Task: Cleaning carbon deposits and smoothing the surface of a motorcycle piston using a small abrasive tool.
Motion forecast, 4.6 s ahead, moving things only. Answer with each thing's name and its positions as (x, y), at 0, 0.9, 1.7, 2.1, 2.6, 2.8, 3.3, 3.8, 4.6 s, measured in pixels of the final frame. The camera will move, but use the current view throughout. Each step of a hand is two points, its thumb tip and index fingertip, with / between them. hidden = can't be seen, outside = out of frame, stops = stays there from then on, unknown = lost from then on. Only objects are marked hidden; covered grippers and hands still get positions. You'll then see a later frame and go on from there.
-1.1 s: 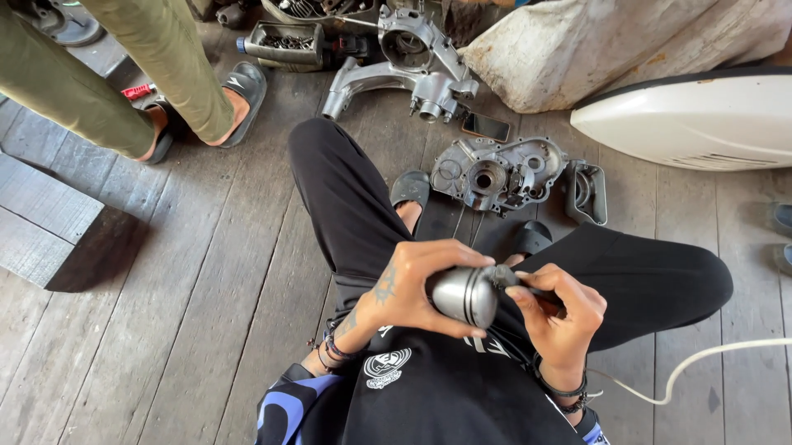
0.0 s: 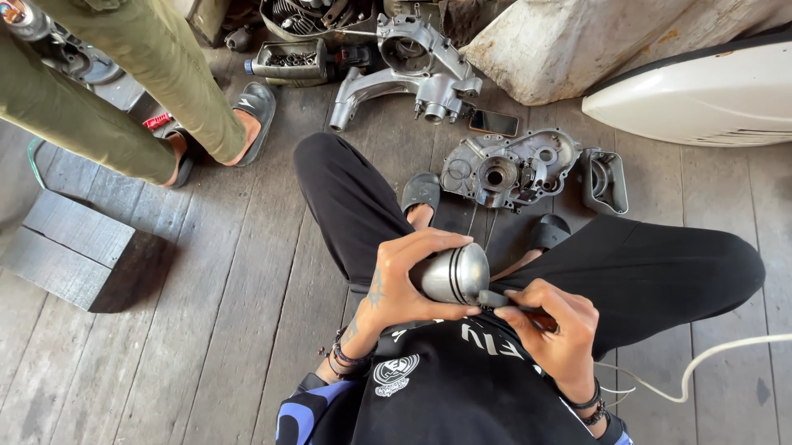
small dark gray abrasive tool: (500, 300) (504, 298) (498, 296) (491, 300) (493, 294) (509, 279) (506, 302) (508, 293) (508, 303)
left hand: (484, 315)/(468, 242) (491, 309)/(474, 238) (479, 290)/(468, 239) (478, 282)/(469, 235) (476, 286)/(467, 239) (484, 293)/(477, 246) (482, 310)/(474, 252) (472, 322)/(461, 251) (469, 330)/(465, 255)
right hand: (500, 306)/(524, 309) (504, 303)/(528, 306) (499, 296)/(517, 296) (491, 296)/(508, 295) (494, 298)/(513, 294) (505, 287)/(531, 290) (505, 304)/(529, 302) (508, 297)/(529, 294) (508, 306)/(531, 300)

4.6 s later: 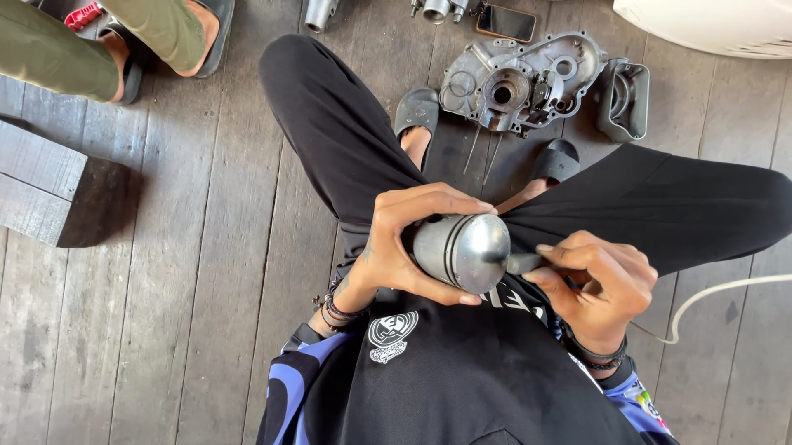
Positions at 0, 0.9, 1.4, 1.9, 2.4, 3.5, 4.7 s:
silver motorcycle piston: (462, 250) (465, 237) (470, 249) (477, 263) (477, 265) (471, 240) (479, 242)
left hand: (488, 305)/(487, 215) (494, 289)/(490, 204) (500, 294)/(498, 215) (502, 308)/(507, 224) (506, 304)/(510, 229) (503, 289)/(496, 204) (511, 288)/(500, 205)
right hand: (529, 269)/(554, 258) (517, 260)/(534, 251) (524, 255)/(541, 247) (530, 264)/(555, 252) (532, 256)/(549, 244) (516, 275)/(545, 268) (525, 270)/(549, 261)

